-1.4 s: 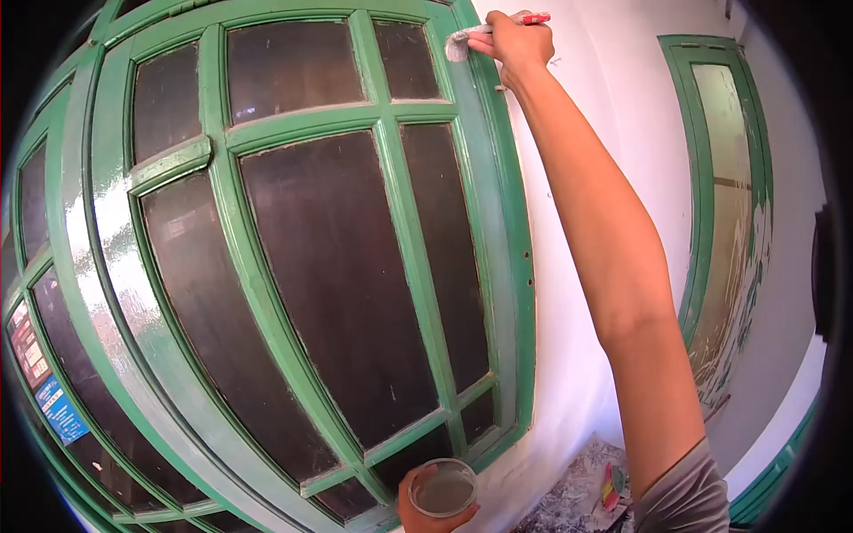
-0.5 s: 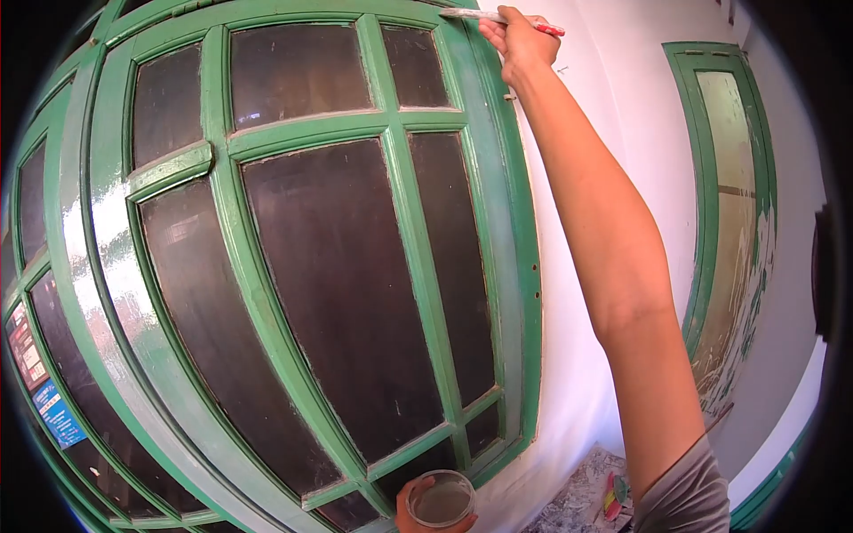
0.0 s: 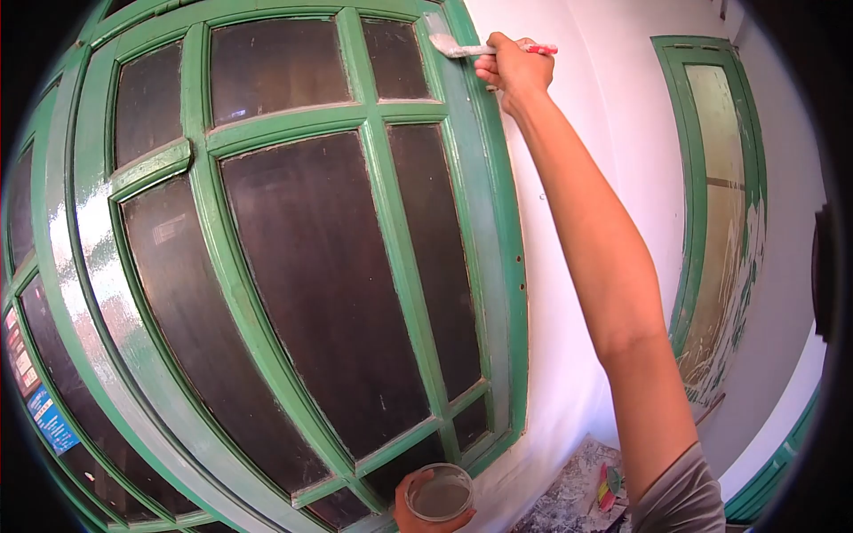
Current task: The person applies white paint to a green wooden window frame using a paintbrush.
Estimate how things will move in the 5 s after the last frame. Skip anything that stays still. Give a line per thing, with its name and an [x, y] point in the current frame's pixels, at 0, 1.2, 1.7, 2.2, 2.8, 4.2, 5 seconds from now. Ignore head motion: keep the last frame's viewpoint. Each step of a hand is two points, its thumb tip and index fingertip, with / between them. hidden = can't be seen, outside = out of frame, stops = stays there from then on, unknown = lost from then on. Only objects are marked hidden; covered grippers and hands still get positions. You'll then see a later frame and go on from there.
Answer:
paintbrush with red-tipped handle: [480, 51] [467, 19] [472, 35] [497, 21] [507, 150] [492, 81] [471, 52]
right hand: [489, 39]/[501, 49] [471, 8]/[483, 16] [479, 26]/[487, 35] [507, 9]/[510, 18] [518, 138]/[524, 150] [504, 66]/[508, 76] [463, 64]/[463, 47]

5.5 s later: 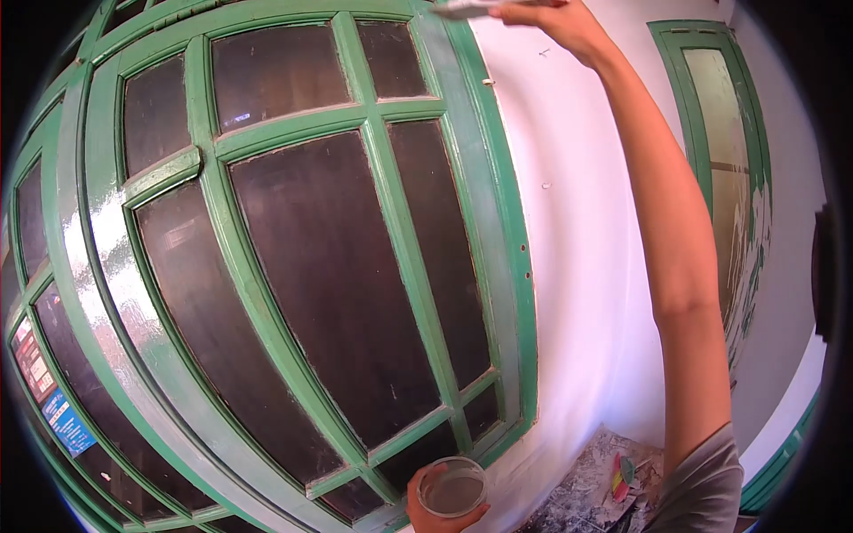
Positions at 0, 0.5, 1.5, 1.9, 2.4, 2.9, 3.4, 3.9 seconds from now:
paintbrush with red-tipped handle: [484, 7] [472, 52] [458, 31] [495, 109] [481, 44] [504, 122] [485, 31] [488, 86]
right hand: [493, 10]/outside [474, 66]/[462, 51] [467, 35]/[462, 21] [505, 125]/[485, 109] [476, 59]/[469, 42] [511, 139]/[492, 125] [476, 47]/[473, 29] [490, 99]/[478, 86]

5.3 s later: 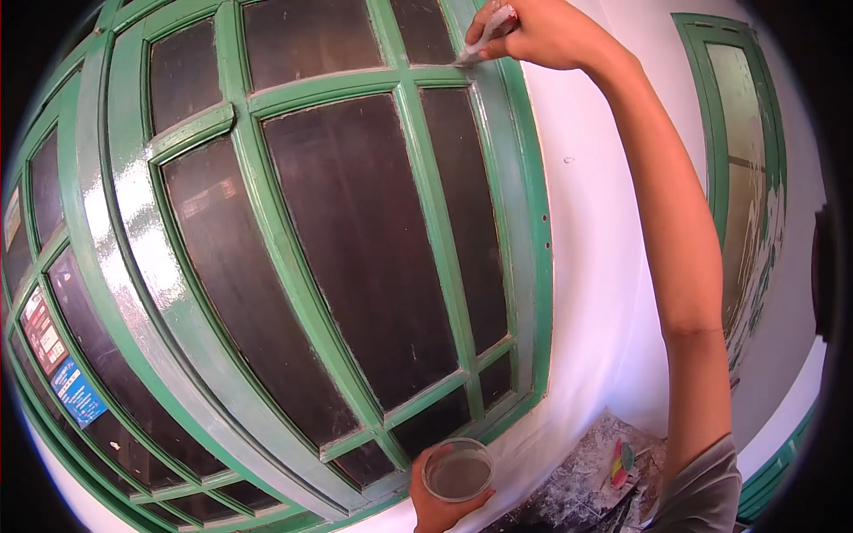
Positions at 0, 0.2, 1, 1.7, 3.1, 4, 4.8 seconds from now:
paintbrush with red-tipped handle: [485, 36] [462, 42] [489, 29] [362, 37] [150, 98] [97, 126] [574, 408]
clear plastic paint cup: [457, 470] [456, 471] [454, 475] hidden [392, 520] [388, 532] [461, 499]
right hand: [487, 54]/[468, 40] [473, 58]/[455, 43] [482, 45]/[471, 33] [367, 50]/[374, 40] [160, 90]/[157, 91] [118, 111]/[124, 101] [600, 396]/[588, 389]

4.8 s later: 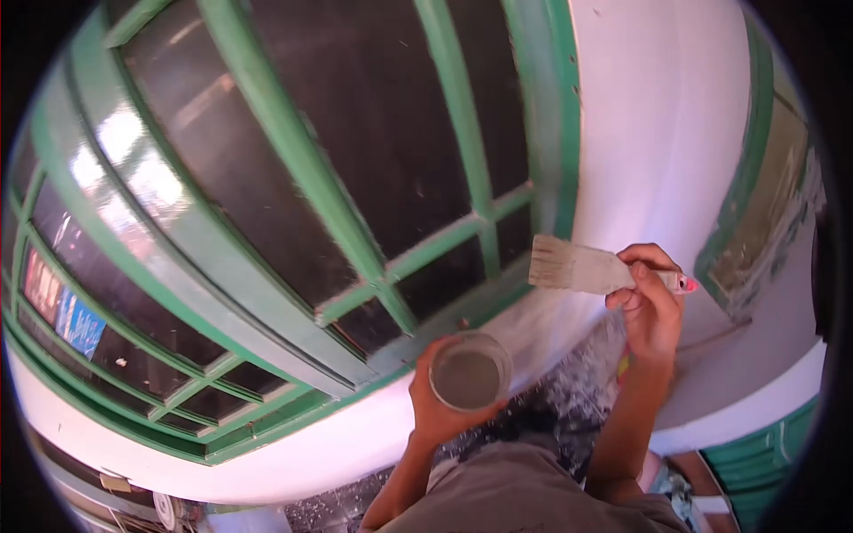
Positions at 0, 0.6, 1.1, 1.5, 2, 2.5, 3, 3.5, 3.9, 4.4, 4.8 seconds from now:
paintbrush with red-tipped handle: [606, 272] [604, 311] [571, 331] [589, 318] [594, 329] [594, 321] [577, 328] [567, 320] [596, 275] [622, 230] [620, 223]
clear plastic paint cup: [469, 373] [548, 326] [552, 335] [556, 333] [551, 337] [540, 327] [522, 338] [515, 328] [535, 289] [558, 258] [563, 247]
left hand: [503, 401]/[452, 339] [565, 358]/[537, 291] [563, 357]/[548, 297] [564, 361]/[544, 296] [561, 363]/[536, 304] [559, 357]/[527, 298] [542, 366]/[511, 308] [540, 357]/[506, 299] [559, 325]/[525, 261] [585, 289]/[544, 223] [591, 279]/[544, 217]
right hand: [637, 262]/[623, 252] [613, 311]/[614, 298] [558, 334]/[561, 326] [587, 311]/[596, 315] [609, 306]/[620, 326] [609, 304]/[617, 320] [592, 315]/[597, 323] [587, 313]/[582, 311] [617, 267]/[606, 268] [639, 222]/[625, 221] [637, 210]/[626, 214]

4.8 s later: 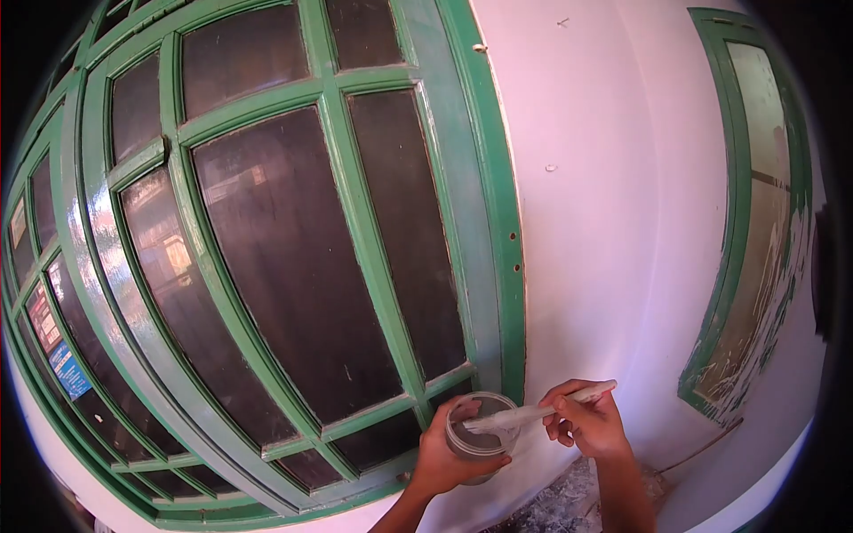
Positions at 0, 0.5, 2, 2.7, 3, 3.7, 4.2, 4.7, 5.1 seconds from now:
paintbrush with red-tipped handle: [536, 412] [546, 401] [519, 399] [518, 382] [522, 387] [544, 114] [536, 168] [543, 117] [543, 206]
clear plastic paint cup: [482, 429] [483, 425] [459, 419] [463, 422] [463, 423] [455, 434] [459, 434] stops
left hand: [506, 459]/[470, 399] [509, 454]/[468, 396] [490, 450]/[443, 390] [491, 448]/[446, 392] [491, 447]/[447, 395] [485, 462]/[439, 408] unknown
right hand: [557, 398]/[545, 402] [566, 390]/[558, 391] [541, 376]/[546, 392] [546, 366]/[535, 365] [542, 380]/[536, 375] [550, 116]/[543, 107] [541, 171]/[534, 162] [546, 121]/[539, 114] [548, 209]/[541, 201]

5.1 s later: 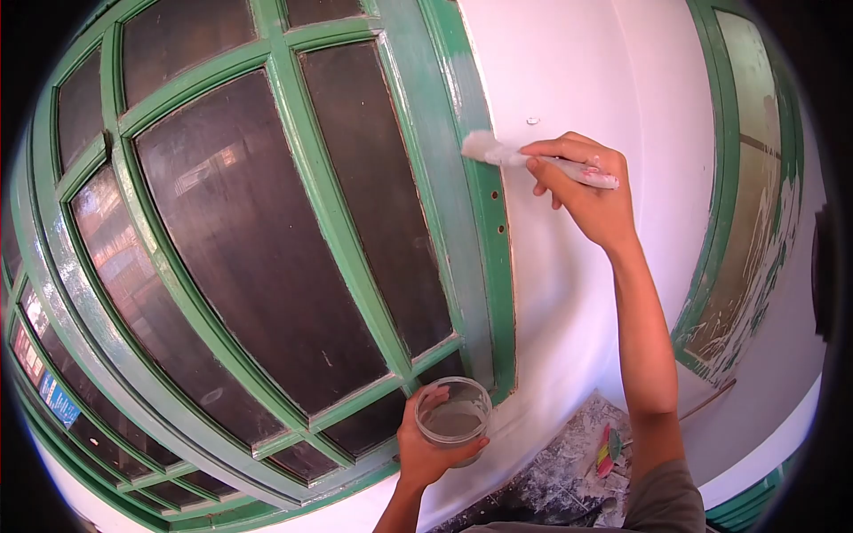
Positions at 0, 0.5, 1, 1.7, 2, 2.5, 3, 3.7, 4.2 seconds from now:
paintbrush with red-tipped handle: [530, 160] [540, 194] [520, 88] [530, 223] [535, 266] [546, 187] [541, 278] [531, 302] [532, 258]
right hand: [536, 163]/[527, 155] [545, 190]/[536, 192] [525, 87]/[516, 90] [535, 232]/[529, 217] [541, 274]/[535, 260] [545, 193]/[540, 181] [543, 275]/[536, 266] [539, 311]/[531, 298] [536, 266]/[529, 251]

